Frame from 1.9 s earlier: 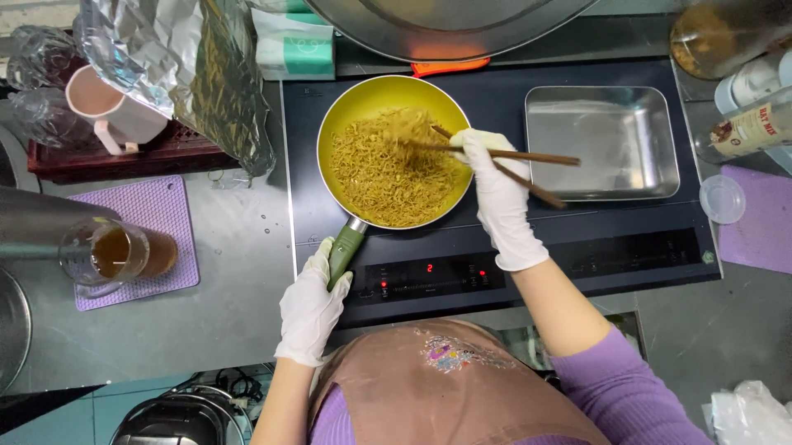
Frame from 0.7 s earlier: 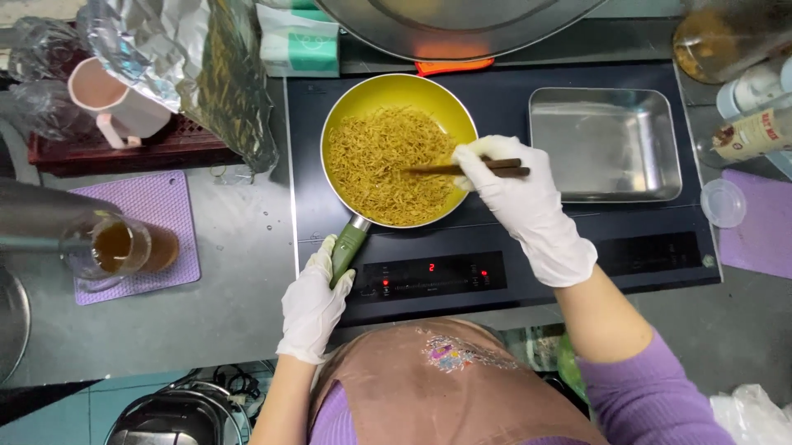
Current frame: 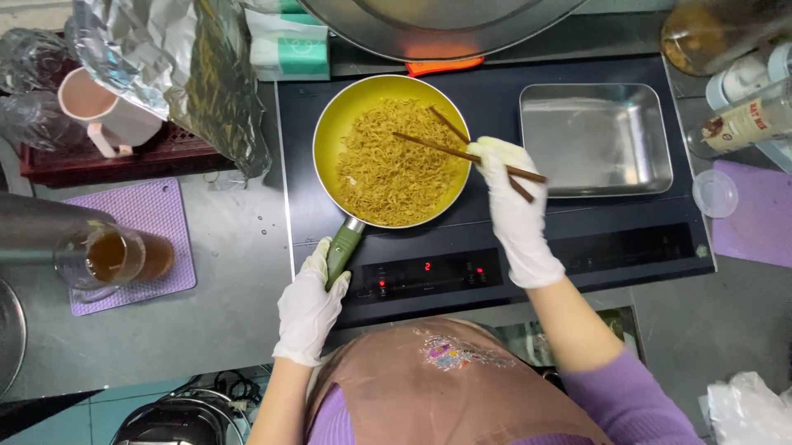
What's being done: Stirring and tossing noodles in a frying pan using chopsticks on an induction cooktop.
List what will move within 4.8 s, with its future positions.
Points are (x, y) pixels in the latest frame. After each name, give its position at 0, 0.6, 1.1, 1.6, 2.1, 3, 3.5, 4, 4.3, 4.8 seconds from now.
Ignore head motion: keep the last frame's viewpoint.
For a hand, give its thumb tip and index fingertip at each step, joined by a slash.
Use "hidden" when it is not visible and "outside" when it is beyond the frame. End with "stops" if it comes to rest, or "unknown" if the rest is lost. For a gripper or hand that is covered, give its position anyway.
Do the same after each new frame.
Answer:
pair of wooden chopsticks: (471, 155) (466, 169) (476, 181) (464, 206) (451, 219) (494, 184) (477, 193) (449, 185) (490, 169) (421, 147)
yellow noodles: (396, 163) (392, 167) (386, 166) (383, 168) (385, 168) (381, 157) (378, 158) (378, 157) (379, 155) (376, 161)
left hand: (346, 275)/(326, 239) (345, 276)/(326, 241) (368, 301)/(369, 278) (382, 319)/(386, 306) (369, 339)/(371, 341) (341, 275)/(312, 240) (341, 283)/(320, 249) stops
right hand: (485, 152)/(487, 143) (468, 167)/(471, 162) (475, 176)/(469, 172) (448, 200)/(447, 198) (446, 217)/(453, 212) (501, 175)/(501, 172) (482, 185)/(482, 181) (439, 179)/(445, 174) (488, 155)/(489, 153) (424, 138)/(426, 135)

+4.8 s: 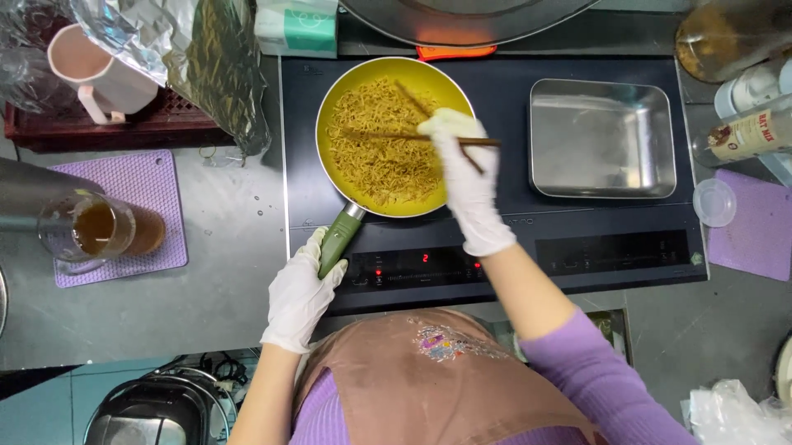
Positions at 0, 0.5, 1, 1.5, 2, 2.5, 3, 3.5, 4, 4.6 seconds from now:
pair of wooden chopsticks: (433, 132) (497, 143) (414, 151) (459, 174) (495, 153) (481, 181) (483, 202) (466, 142) (496, 154) (458, 194)
yellow noodles: (385, 143) (399, 142) (391, 154) (399, 152) (401, 146) (398, 144) (395, 146) (400, 147) (401, 148) (395, 145)
right hand: (437, 122)/(439, 120) (507, 127)/(503, 129) (405, 146)/(410, 146) (459, 166)/(461, 162) (497, 143)/(499, 136) (478, 170)/(478, 166) (481, 196)/(483, 194) (477, 132)/(479, 124) (492, 143)/(492, 137) (445, 196)/(446, 184)

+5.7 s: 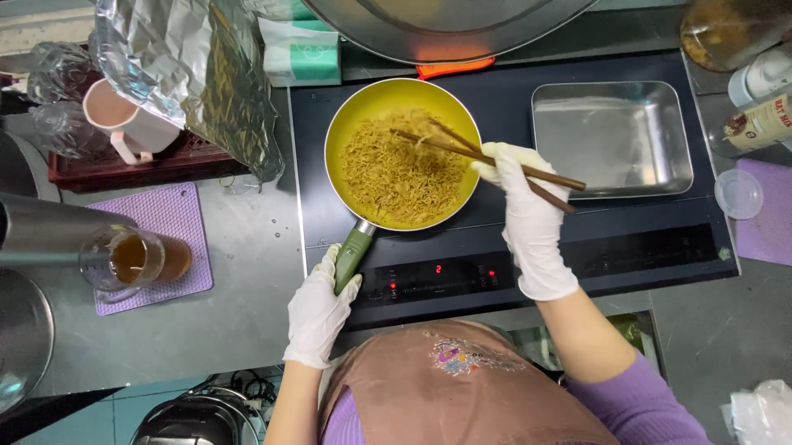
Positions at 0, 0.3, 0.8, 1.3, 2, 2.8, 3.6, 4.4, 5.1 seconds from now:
pair of wooden chopsticks: (494, 161) (453, 207) (502, 153) (479, 216) (466, 177) (440, 183) (474, 172) (456, 200) (451, 159)
right hand: (493, 153)/(492, 145) (448, 201)/(461, 186) (510, 144)/(508, 138) (475, 209)/(480, 202) (453, 165)/(457, 162) (426, 187)/(430, 178) (458, 171)/(463, 168) (444, 204)/(441, 196) (446, 146)/(445, 140)

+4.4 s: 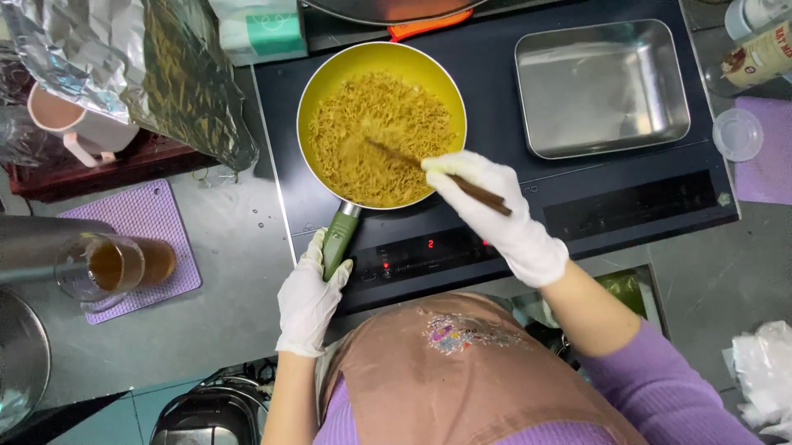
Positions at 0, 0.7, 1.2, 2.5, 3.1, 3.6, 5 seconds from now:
pair of wooden chopsticks: (438, 176) (431, 131) (430, 176) (477, 158) (470, 156) (447, 122) (436, 121)
right hand: (427, 181)/(422, 172) (424, 116)/(423, 110) (421, 169)/(418, 163) (454, 144)/(459, 149) (458, 143)/(461, 142) (434, 107)/(439, 109) (423, 111)/(424, 108)

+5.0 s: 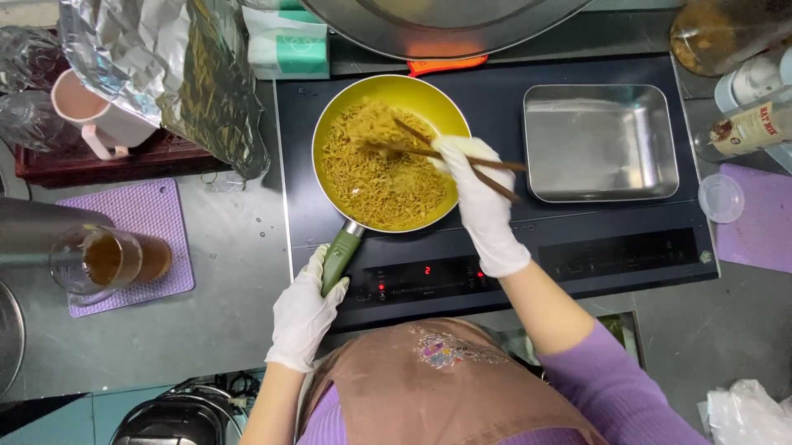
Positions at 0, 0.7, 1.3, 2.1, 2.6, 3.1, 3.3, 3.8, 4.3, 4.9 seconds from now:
pair of wooden chopsticks: (449, 156) (465, 165) (480, 165) (469, 153) (460, 180) (492, 178) (475, 195) (479, 197) (477, 207) (490, 213)
right hand: (438, 145)/(439, 142) (452, 156)/(455, 150) (476, 156)/(478, 150) (453, 141)/(457, 137) (437, 172)/(446, 167) (488, 162)/(492, 150) (471, 186)/(474, 178) (473, 180)/(470, 174) (471, 196)/(472, 191) (472, 198)/(479, 196)

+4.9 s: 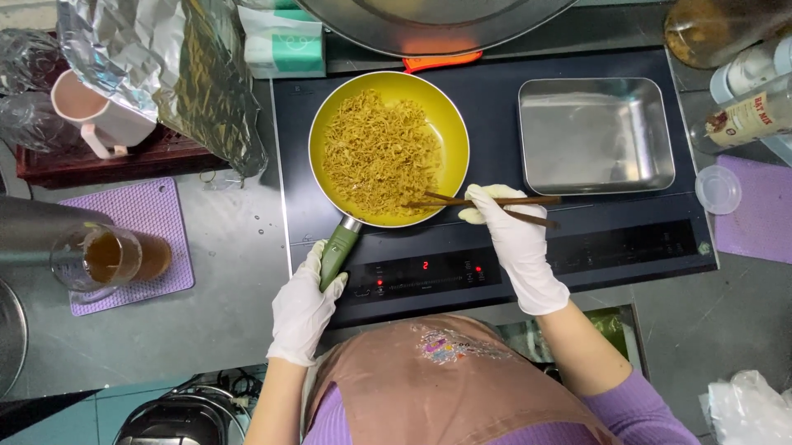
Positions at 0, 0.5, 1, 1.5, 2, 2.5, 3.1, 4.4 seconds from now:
pair of wooden chopsticks: (485, 205) (462, 186) (476, 160) (464, 170) (411, 145) (473, 137) (462, 152) (462, 188)
right hand: (467, 191)/(474, 189) (451, 175)/(463, 162) (455, 145)/(461, 137) (443, 154)/(449, 150) (400, 132)/(410, 126) (453, 119)/(457, 119) (446, 138)/(448, 131) (431, 177)/(434, 182)

